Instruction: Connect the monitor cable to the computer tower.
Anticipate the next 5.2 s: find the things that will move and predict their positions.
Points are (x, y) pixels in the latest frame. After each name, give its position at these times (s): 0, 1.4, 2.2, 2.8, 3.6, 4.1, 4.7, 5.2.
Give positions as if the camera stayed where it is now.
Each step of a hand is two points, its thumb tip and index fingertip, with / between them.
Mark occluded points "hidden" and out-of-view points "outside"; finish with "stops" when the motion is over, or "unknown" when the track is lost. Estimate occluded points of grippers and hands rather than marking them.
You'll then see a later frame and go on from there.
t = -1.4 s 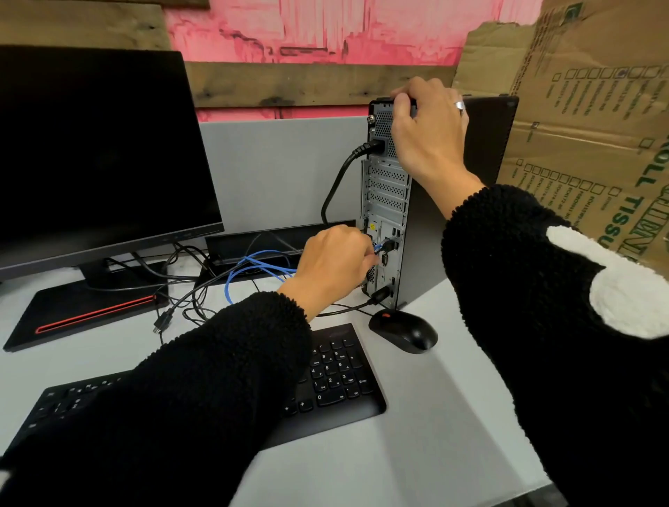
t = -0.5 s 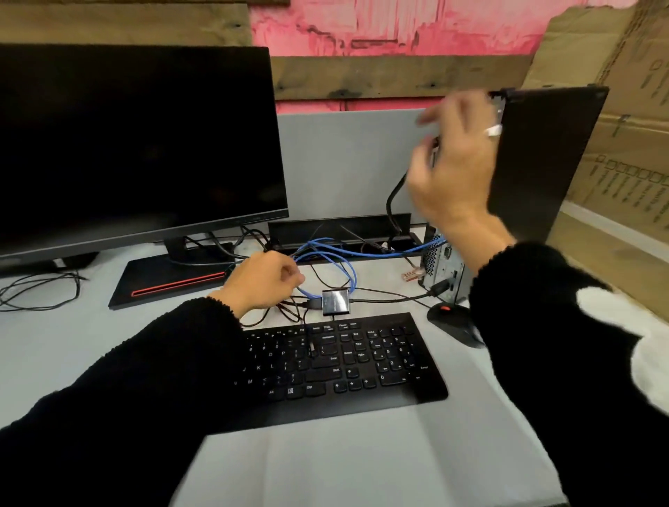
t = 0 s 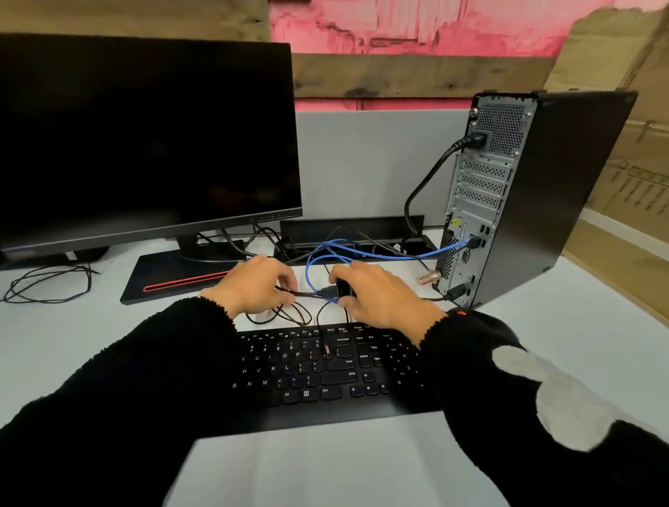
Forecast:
small black video adapter: (343, 289) (365, 281) (352, 305) stops
thin black USB cable: (287, 308) (359, 308) (362, 276) (363, 274) (403, 257) (401, 248) (425, 271) (471, 252)
left hand: (293, 299)/(297, 292) (353, 306)/(348, 305) (334, 276)/(342, 267) (336, 290)/(325, 295) (379, 270)/(381, 273) (353, 264)/(349, 268) (380, 262)/(386, 278) (451, 253)/(436, 267)
right hand: (341, 299)/(334, 281) (386, 269)/(371, 276) (383, 302)/(387, 316) (379, 296)/(373, 301) (390, 278)/(379, 262) (403, 259)/(408, 252) (420, 288)/(416, 279) (438, 260)/(444, 247)

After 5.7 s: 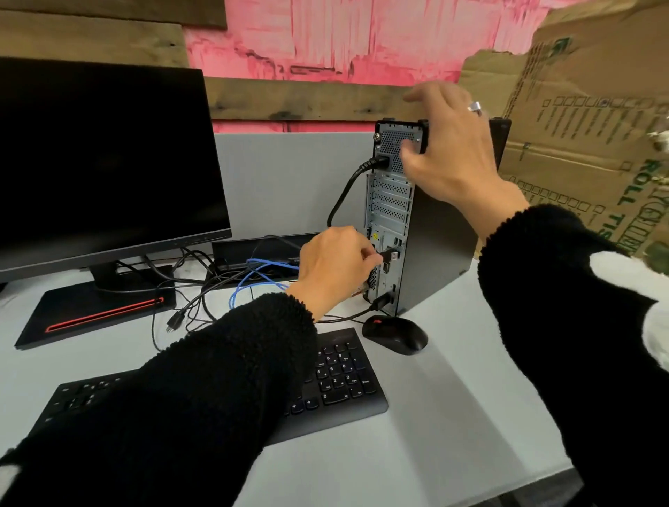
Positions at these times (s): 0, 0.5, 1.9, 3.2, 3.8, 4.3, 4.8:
thin black USB cable: (383, 254) (392, 254) (393, 253) (395, 254) (205, 333) stops
left hand: (381, 249)/(372, 253) (390, 250)/(379, 254) (390, 256)/(382, 269) (387, 252)/(377, 250) (381, 252)/(367, 243) (266, 282)/(251, 307) (187, 323)/(206, 318)
right hand: (408, 143)/(409, 107) (402, 145)/(408, 118) (401, 149)/(408, 119) (399, 149)/(405, 121) (398, 150)/(405, 121) (393, 155)/(406, 122) (286, 304)/(276, 305)

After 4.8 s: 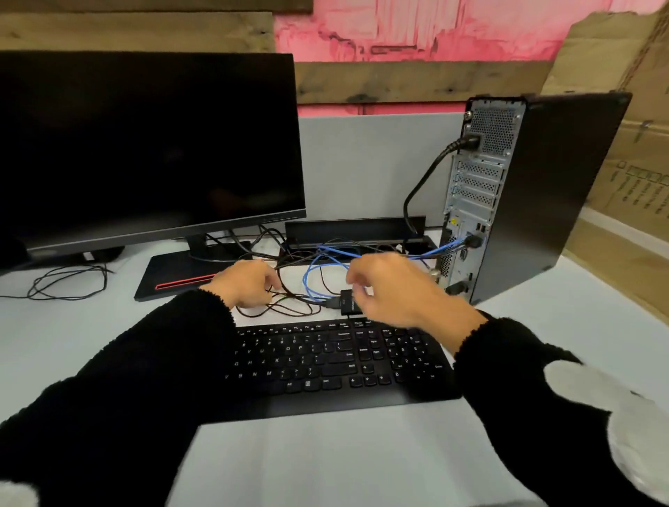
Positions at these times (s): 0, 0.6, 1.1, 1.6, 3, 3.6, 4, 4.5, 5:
small black video adapter: (350, 302) (369, 284) (357, 294) stops
thick black monitor cable: hidden (262, 275) (294, 230) (336, 260) (371, 214) (368, 193) (386, 183) (433, 262) (367, 211)
left hand: (265, 293)/(282, 290) (248, 293)/(251, 287) (294, 230)/(306, 227) (331, 280)/(335, 281) (354, 263)/(346, 235) (353, 244)/(360, 246) (378, 185)/(380, 213) (434, 265)/(416, 274) (355, 202)/(349, 209)
right hand: (360, 282)/(350, 283) (384, 295)/(356, 292) (365, 279)/(360, 281) (407, 205)/(397, 198) (366, 197)/(368, 195) (357, 175)/(353, 165) (395, 188)/(380, 175) (424, 275)/(433, 255) (435, 280)/(434, 285)

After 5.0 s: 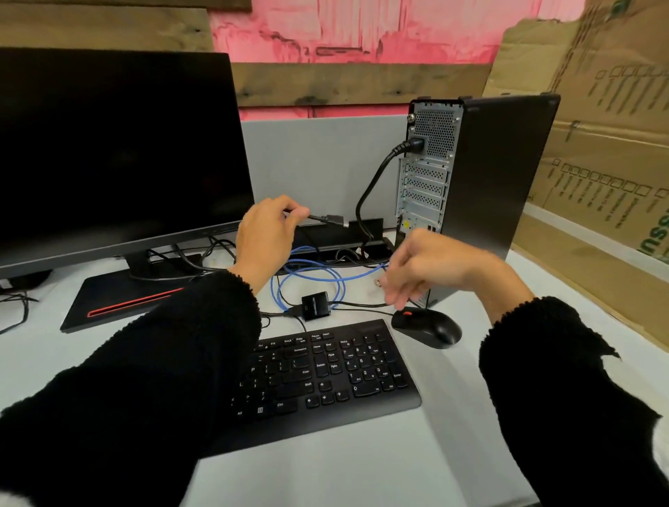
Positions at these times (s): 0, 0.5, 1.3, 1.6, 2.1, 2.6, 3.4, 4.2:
thick black monitor cable: (317, 218) (367, 258) (420, 287) (420, 302) (408, 293) (411, 300) (413, 294) (418, 291)
left hand: (304, 209)/(300, 217) (367, 249)/(363, 251) (410, 292)/(414, 261) (411, 298)/(401, 293) (403, 291)/(398, 292) (403, 294)/(399, 290) (408, 297)/(397, 294) (404, 302)/(400, 294)
right hand: (389, 286)/(388, 291) (389, 284)/(359, 277) (431, 302)/(421, 284) (434, 295)/(432, 270) (449, 136)/(458, 102) (450, 104)/(445, 96) (448, 122)/(444, 100) (447, 125)/(443, 101)

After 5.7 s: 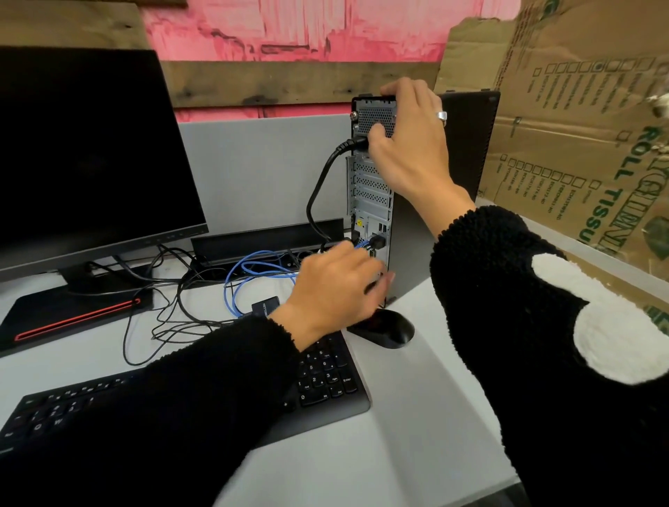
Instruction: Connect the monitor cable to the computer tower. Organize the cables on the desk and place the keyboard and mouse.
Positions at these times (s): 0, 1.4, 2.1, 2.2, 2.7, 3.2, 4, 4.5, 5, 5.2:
black computer tower: (408, 204) (434, 182) (432, 174) stops
blue Ethernet cable: (259, 270) (259, 270) (259, 270) (259, 270) (259, 270) (259, 270) (255, 253) (260, 248) (264, 245) (268, 252)
thick black monitor cable: (374, 284) (300, 219) stops
thin black USB cable: (176, 330) (176, 330) (176, 330) (176, 330) (176, 330) (176, 330) (240, 264) (243, 266) (250, 274) (254, 271)
left hand: (388, 267)/(376, 268) (374, 184)/(370, 159) (354, 185)/(367, 152) (352, 184)/(365, 151) (283, 213)/(293, 203) (185, 294)/(160, 287) (232, 236)/(222, 243) (245, 242)/(221, 229) (241, 267)/(236, 278) (248, 271)/(248, 280)
right hand: (380, 125)/(382, 99) (384, 239)/(432, 182) (367, 226)/(423, 182) (365, 226)/(420, 182) (379, 235)/(374, 224) (287, 294)/(282, 297) (273, 270)/(269, 259) (298, 255)/(282, 244) (296, 256)/(295, 254) (295, 262)/(296, 267)

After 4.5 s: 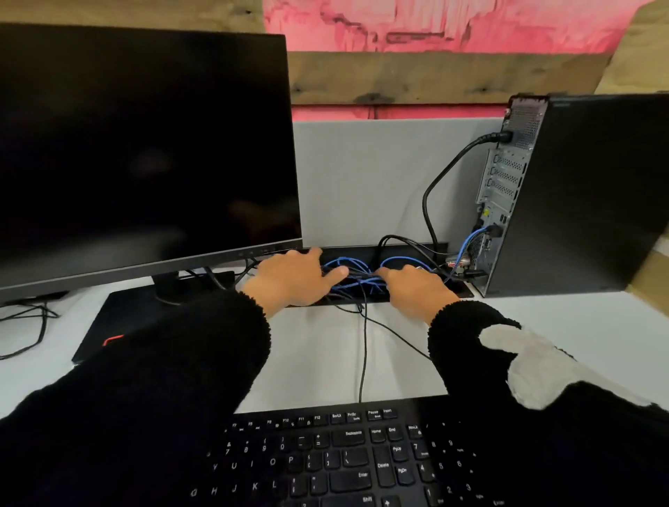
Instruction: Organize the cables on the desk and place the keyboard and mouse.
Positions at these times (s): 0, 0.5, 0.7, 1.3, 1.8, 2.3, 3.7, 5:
blue Ethernet cable: (359, 274) (360, 266) (363, 272) (363, 272) (396, 259) (371, 273) (443, 252) (439, 256)
thin black USB cable: (345, 298) (344, 302) (347, 297) (360, 304) stops
left hand: (345, 266)/(314, 244) (328, 288)/(320, 298) (334, 292)/(330, 300) (336, 261)/(323, 254) (339, 292)/(330, 301) (317, 276)/(307, 269) (346, 290)/(345, 296) (337, 288)/(319, 305)
right hand: (397, 284)/(377, 267) (392, 284)/(390, 280) (390, 291)/(391, 297) (373, 285)/(387, 286) (370, 301)/(355, 288) (352, 292)/(358, 296) (357, 288)/(362, 299) (360, 291)/(352, 287)

